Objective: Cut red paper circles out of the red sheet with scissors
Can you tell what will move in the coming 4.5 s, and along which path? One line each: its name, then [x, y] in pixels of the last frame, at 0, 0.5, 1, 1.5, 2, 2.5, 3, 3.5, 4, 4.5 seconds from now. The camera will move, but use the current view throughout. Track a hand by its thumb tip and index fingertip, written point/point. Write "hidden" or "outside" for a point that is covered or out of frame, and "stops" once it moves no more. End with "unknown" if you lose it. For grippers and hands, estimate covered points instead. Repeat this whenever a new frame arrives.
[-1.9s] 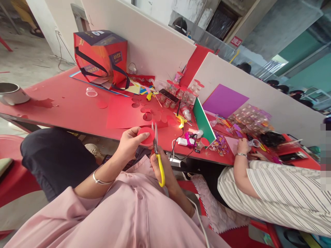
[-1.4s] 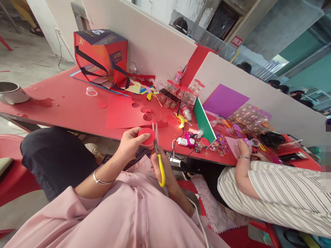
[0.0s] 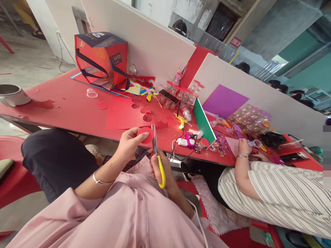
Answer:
scissors with yellow and red handles: [157, 154] [158, 154] [158, 154] [153, 152] [153, 134] [150, 128] stops
red paper circle: [145, 135] [146, 136] [145, 135] [141, 134] [144, 120] [141, 114] [139, 115] stops
left hand: [151, 133]/[146, 135] [151, 134]/[147, 135] [150, 133]/[145, 134] [145, 131]/[140, 134] [147, 118]/[143, 122] [144, 110]/[139, 116] [142, 113]/[138, 118] stops
right hand: [151, 155]/[148, 154] [151, 154]/[148, 154] [151, 155]/[148, 154] [148, 151]/[143, 150] [150, 132]/[145, 136] [145, 125]/[143, 129] stops

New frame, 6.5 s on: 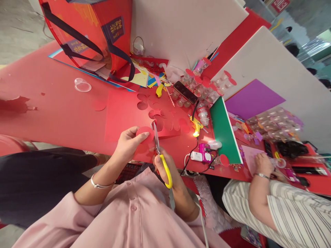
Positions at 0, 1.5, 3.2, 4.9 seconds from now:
scissors with yellow and red handles: [159, 154] [168, 155] [191, 191] [204, 179]
red paper circle: [145, 135] [146, 134] [173, 181] [179, 179]
left hand: [150, 133]/[144, 136] [150, 133]/[143, 137] [179, 182]/[169, 178] [177, 186]/[180, 171]
right hand: [153, 153]/[150, 154] [159, 155]/[160, 151] [185, 200]/[176, 177] [185, 179]/[191, 167]

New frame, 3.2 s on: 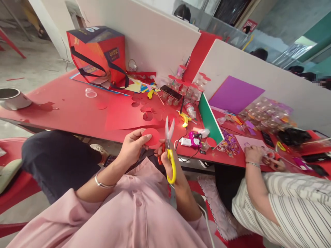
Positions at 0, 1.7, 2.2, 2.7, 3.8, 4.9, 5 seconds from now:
scissors with yellow and red handles: [168, 149] [179, 140] [180, 140] [181, 140] hidden [161, 157] [161, 157]
red paper circle: [151, 137] [159, 141] [161, 145] [159, 143] [153, 140] [148, 140] [148, 139]
left hand: [154, 135]/[149, 138] [157, 146]/[159, 135] [158, 144]/[157, 138] [161, 143]/[158, 139] [155, 137]/[149, 141] [150, 135]/[142, 139] [150, 135]/[142, 138]
right hand: [160, 150]/[158, 144] [162, 140]/[169, 133] unknown

